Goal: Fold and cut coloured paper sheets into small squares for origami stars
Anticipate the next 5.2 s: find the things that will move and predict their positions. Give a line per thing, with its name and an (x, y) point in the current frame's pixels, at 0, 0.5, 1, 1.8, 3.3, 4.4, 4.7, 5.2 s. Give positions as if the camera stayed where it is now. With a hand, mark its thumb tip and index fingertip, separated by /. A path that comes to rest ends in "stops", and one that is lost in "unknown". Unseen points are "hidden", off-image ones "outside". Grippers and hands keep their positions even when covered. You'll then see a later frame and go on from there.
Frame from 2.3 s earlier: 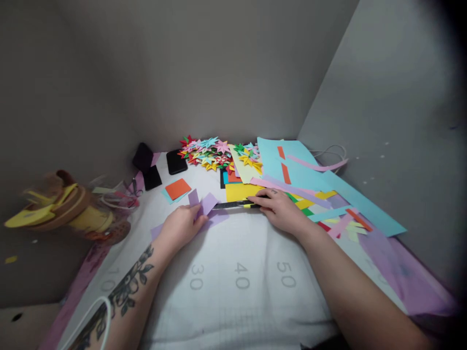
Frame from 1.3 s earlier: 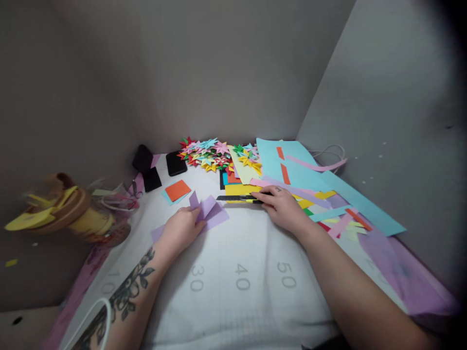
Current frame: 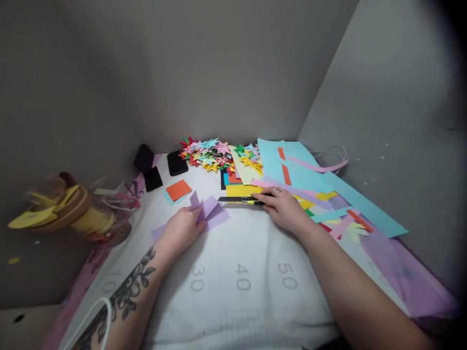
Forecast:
black and yellow utility knife: (250, 199) (249, 199) (250, 200) (248, 207) (241, 209) (239, 217) (236, 219) (235, 219)
light purple paper: (202, 214) (202, 214) (202, 214) (202, 219) (200, 221) (198, 222) (197, 223) (194, 224)
left hand: (203, 222)/(200, 219) (203, 222)/(200, 219) (203, 222)/(200, 219) (198, 219)/(213, 209) (199, 216)/(206, 211) (190, 219)/(204, 217) (190, 221)/(204, 217) (184, 228)/(197, 228)
right hand: (267, 203)/(252, 197) (267, 203)/(252, 197) (267, 203)/(252, 197) (261, 206)/(246, 203) (254, 210)/(238, 206) (253, 218)/(236, 214) (252, 221)/(234, 216) (249, 221)/(231, 216)

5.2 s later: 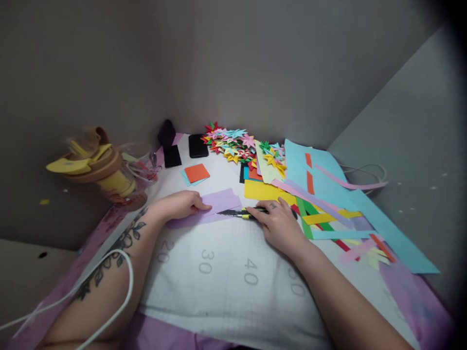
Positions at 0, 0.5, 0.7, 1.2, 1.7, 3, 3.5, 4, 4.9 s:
black and yellow utility knife: (250, 213) (242, 215) (241, 217) (234, 219) (224, 223) (210, 229) (237, 216) (284, 209) (281, 209)
left hand: (197, 209)/(210, 212) (197, 209)/(212, 207) (196, 209)/(212, 208) (199, 208)/(213, 208) (201, 209)/(210, 210) (193, 212)/(212, 208) (192, 210)/(212, 207) (224, 220)/(234, 215) (229, 218)/(234, 211)
right hand: (265, 218)/(246, 209) (255, 220)/(239, 211) (254, 221)/(238, 212) (247, 223)/(231, 214) (240, 228)/(222, 217) (226, 234)/(208, 222) (257, 219)/(238, 211) (301, 214)/(281, 203) (297, 215)/(277, 203)

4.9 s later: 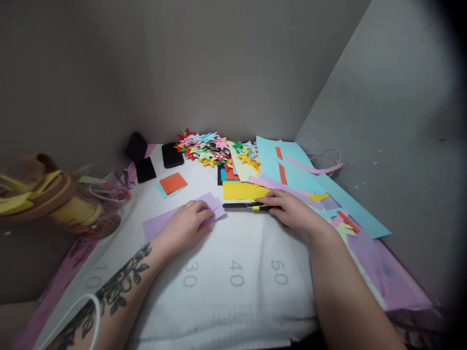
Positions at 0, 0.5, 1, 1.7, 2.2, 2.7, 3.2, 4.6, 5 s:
black and yellow utility knife: (257, 206) (249, 204) (272, 186) (279, 196) stops
light purple paper: (190, 215) (183, 213) (188, 213) (195, 210) (189, 212) (193, 209) (185, 196) (208, 213) (208, 212)
left hand: (209, 225)/(214, 216) (209, 220)/(206, 216) (206, 219)/(205, 208) (202, 216)/(199, 203) (188, 200)/(189, 205) (172, 198)/(176, 203) (170, 190)/(168, 193) (189, 219)/(189, 206) (195, 215)/(193, 207)
right hand: (273, 209)/(254, 201) (264, 208)/(247, 200) (282, 194)/(274, 182) (221, 219)/(216, 222) (212, 224)/(206, 211) (199, 227)/(191, 203) (240, 181)/(237, 178) (235, 205)/(231, 200) (232, 210)/(228, 203)

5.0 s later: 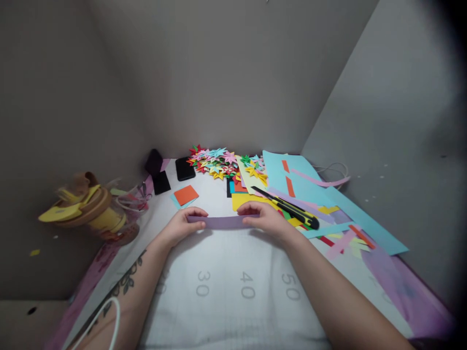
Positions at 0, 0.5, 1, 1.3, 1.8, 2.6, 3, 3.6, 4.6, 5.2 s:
light purple paper: (220, 223) (220, 214) (216, 210) (209, 202) (194, 220) (201, 222) (199, 234) (207, 227) (212, 222) (210, 227)
left hand: (208, 225)/(206, 217) (201, 217)/(200, 213) (188, 203)/(183, 201) (201, 206)/(206, 200) (188, 200)/(198, 199) (198, 205)/(213, 206) (189, 203)/(204, 202) (199, 208)/(218, 211) (208, 253)/(220, 247) (207, 262)/(224, 243)
right hand: (243, 221)/(239, 214) (247, 210)/(242, 209) (247, 210)/(245, 211) (232, 217)/(237, 219) (217, 248)/(212, 226) (226, 234)/(215, 237) (222, 249)/(213, 258) (219, 234)/(225, 235) (222, 224)/(226, 225) (224, 224)/(222, 228)

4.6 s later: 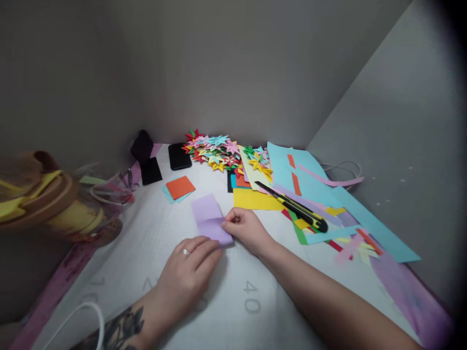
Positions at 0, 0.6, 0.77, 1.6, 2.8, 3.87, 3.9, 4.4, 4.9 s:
light purple paper: (211, 222) (208, 226) (208, 225) (208, 226) (207, 229) stops
left hand: (207, 260)/(221, 254) (203, 267)/(224, 245) (205, 269)/(224, 246) (203, 265)/(219, 243) (210, 264)/(217, 248) (211, 267)/(214, 255) (210, 267)/(214, 255) (208, 265)/(213, 255) (212, 267)/(218, 251)
right hand: (223, 225)/(228, 225) (224, 223)/(222, 229) (223, 222)/(223, 229) (223, 223)/(224, 229) (221, 224)/(222, 224) (223, 233)/(213, 219) (220, 233)/(210, 216) (218, 227)/(214, 227) (218, 227)/(212, 221)

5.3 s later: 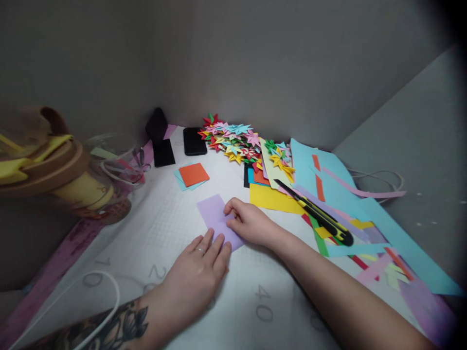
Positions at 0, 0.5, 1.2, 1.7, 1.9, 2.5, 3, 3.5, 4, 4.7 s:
light purple paper: (219, 224) (217, 221) (220, 224) (220, 222) (229, 232) (250, 236) (240, 244) (246, 244) (236, 243) (230, 232)
left hand: (222, 264)/(229, 246) (219, 264)/(225, 242) (223, 290)/(231, 254) (222, 265)/(229, 236) (215, 246)/(226, 242) (221, 243)/(228, 225) (229, 245)/(226, 254) (223, 248)/(227, 253) (222, 255)/(222, 257) (222, 244)/(213, 261)
right hand: (231, 222)/(226, 216) (238, 249)/(222, 239) (243, 255)/(242, 239) (248, 273)/(236, 250) (254, 260)/(251, 256) (256, 234)/(267, 208) (252, 238)/(258, 254) (259, 246)/(256, 247) (253, 247)/(246, 255) (242, 234)/(248, 243)

